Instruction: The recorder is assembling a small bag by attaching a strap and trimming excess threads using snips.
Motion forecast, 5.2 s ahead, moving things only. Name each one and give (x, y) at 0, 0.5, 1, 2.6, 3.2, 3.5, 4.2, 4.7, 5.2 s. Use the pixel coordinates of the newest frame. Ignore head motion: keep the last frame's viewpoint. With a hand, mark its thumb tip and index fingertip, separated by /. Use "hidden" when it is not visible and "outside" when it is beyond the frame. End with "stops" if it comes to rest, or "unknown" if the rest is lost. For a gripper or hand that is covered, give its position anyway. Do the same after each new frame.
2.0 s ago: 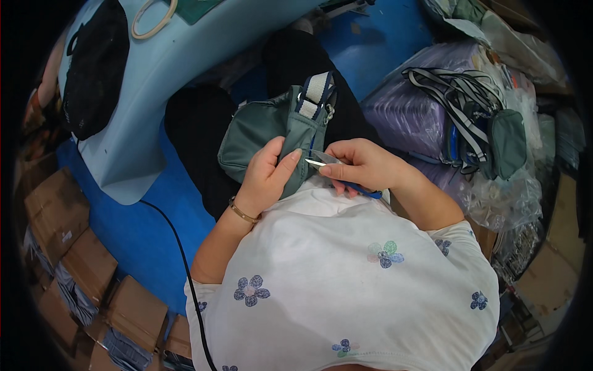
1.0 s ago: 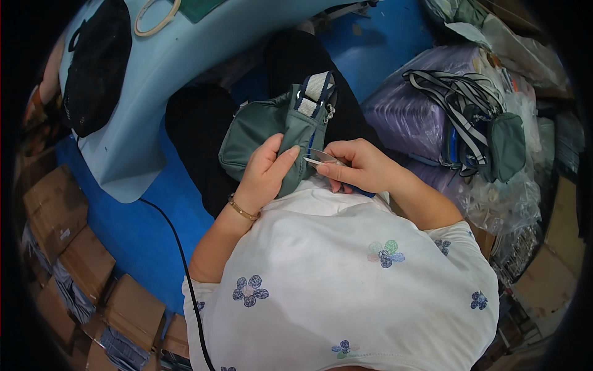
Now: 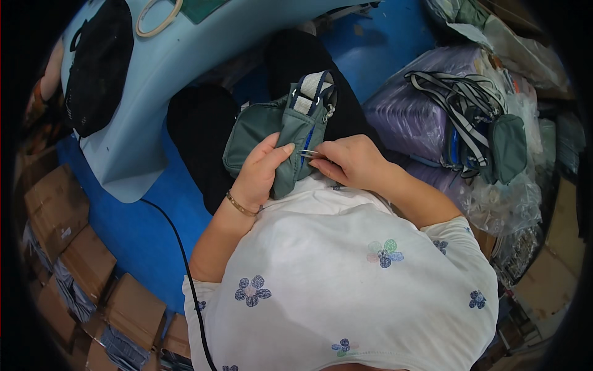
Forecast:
blue-handled thread snips: (318, 156) (331, 153) (331, 161) (331, 161) (325, 158) (331, 156) (328, 139) (329, 142) (339, 133)
right hand: (315, 163)/(324, 160) (322, 157)/(326, 163) (321, 167)/(328, 175) (321, 169)/(330, 178) (317, 166)/(324, 166) (322, 163)/(326, 165) (310, 157)/(319, 136) (309, 157)/(319, 138) (322, 155)/(328, 132)

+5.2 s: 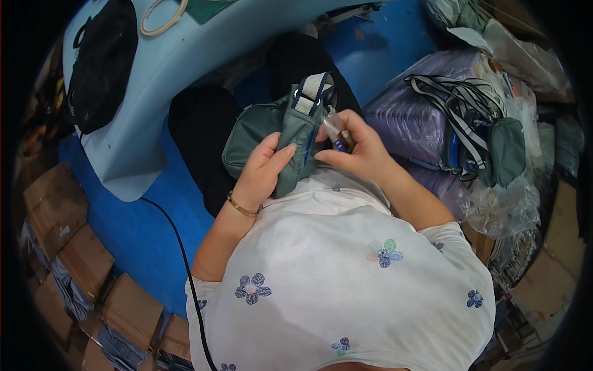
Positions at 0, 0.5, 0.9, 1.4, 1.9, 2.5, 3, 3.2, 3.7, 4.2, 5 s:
blue-handled thread snips: (338, 135) (324, 149) (324, 156) (332, 145) (309, 140) (357, 109) (322, 158) (330, 159) (328, 164) (327, 163) (321, 161)
left hand: (290, 146)/(299, 136) (278, 139)/(294, 127) (283, 142)/(297, 129) (286, 144)/(298, 133) (288, 150)/(296, 140) (286, 150)/(289, 145) (283, 150)/(287, 146) (285, 152)/(285, 152) (290, 154)/(290, 153) stops
right hand: (322, 157)/(328, 134) (327, 165)/(317, 130) (330, 170)/(315, 140) (335, 159)/(324, 131) (303, 155)/(299, 123) (348, 120)/(351, 101) (319, 162)/(321, 157) (321, 166)/(320, 167) (315, 172)/(313, 173) (315, 172)/(318, 175) (319, 168)/(317, 159)

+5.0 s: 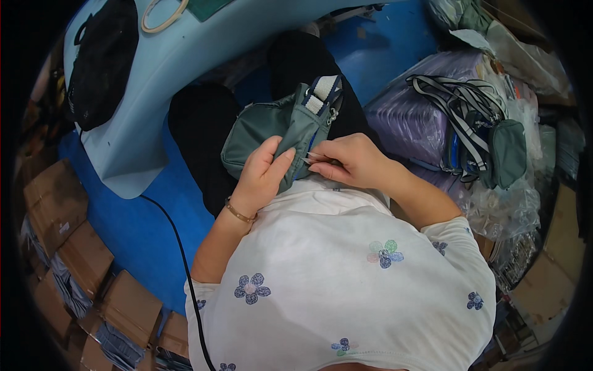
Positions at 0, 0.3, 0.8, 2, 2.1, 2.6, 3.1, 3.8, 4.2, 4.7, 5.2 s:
blue-handled thread snips: (322, 160) (325, 160) (333, 159) (332, 166) (333, 166) (333, 165) (332, 164) (334, 152) (330, 167) (331, 168) (334, 158)
right hand: (319, 167)/(318, 158) (316, 171)/(317, 169) (321, 166)/(320, 168) (319, 175)/(328, 177) (319, 175)/(327, 178) (320, 176)/(327, 177) (319, 172)/(323, 176) (322, 160)/(323, 160) (318, 175)/(327, 181) (318, 176)/(328, 182) (321, 172)/(325, 169)

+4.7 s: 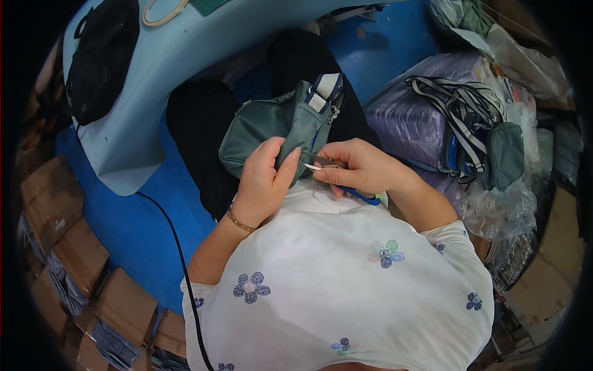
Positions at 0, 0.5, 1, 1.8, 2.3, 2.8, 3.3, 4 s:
left hand: (297, 153)/(289, 151) (297, 150)/(290, 152) (299, 151)/(293, 151) (299, 152)/(293, 151) (300, 150)/(294, 148) (298, 146)/(293, 147) stops
right hand: (318, 175)/(328, 181) (322, 171)/(325, 167) (319, 178)/(328, 179) (319, 176)/(328, 177) (320, 181)/(328, 181) (317, 179)/(325, 177) (318, 177)/(324, 175) (325, 171)/(325, 168)

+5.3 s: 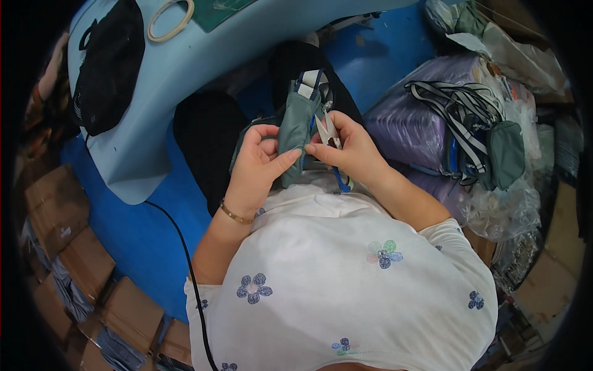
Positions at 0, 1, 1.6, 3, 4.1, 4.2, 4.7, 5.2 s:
blue-handled thread snips: (332, 141) (348, 176) (345, 174) (346, 172) (342, 171) (341, 171) (351, 160) (373, 151)
left hand: (294, 150)/(283, 131) (319, 169)/(306, 146) (317, 166)/(304, 145) (315, 163)/(303, 144) (314, 162)/(305, 144) (315, 164)/(306, 145) (316, 164)/(303, 144) (313, 160)/(298, 139)
right hand: (309, 151)/(317, 139) (339, 184)/(339, 188) (336, 183)/(338, 178) (338, 184)/(337, 177) (336, 179)/(338, 171) (337, 179)/(339, 174) (330, 174)/(341, 151) (351, 165)/(356, 137)

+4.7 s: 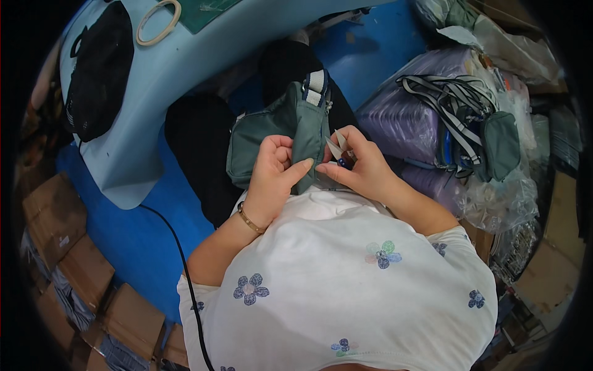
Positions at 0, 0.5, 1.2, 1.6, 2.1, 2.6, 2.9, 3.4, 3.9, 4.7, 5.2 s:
small green bag with striped strap: (287, 131) (286, 129) (286, 128) (287, 129) (286, 129) (283, 127) (282, 128) (283, 128) (281, 128) (227, 118) (232, 121)
blue-handled thread snips: (343, 156) (364, 145) (337, 165) (333, 164) (345, 152) (337, 154) (328, 157) (330, 152) (339, 92) (322, 144) (357, 105)
left hand: (308, 161)/(294, 142) (305, 157)/(289, 137) (294, 153)/(281, 134) (295, 154)/(282, 135) (296, 154)/(283, 134) (293, 149)/(278, 133) (291, 150)/(275, 133) (297, 153)/(279, 135) (280, 147)/(270, 136) (189, 127)/(199, 115) (200, 132)/(211, 119)
right hand: (322, 171)/(332, 147) (342, 160)/(346, 133) (338, 179)/(331, 145) (338, 178)/(328, 147) (350, 168)/(340, 137) (351, 160)/(340, 143) (348, 156)/(338, 148) (350, 151)/(337, 140) (330, 113)/(330, 100) (321, 155)/(324, 141) (338, 115)/(347, 108)

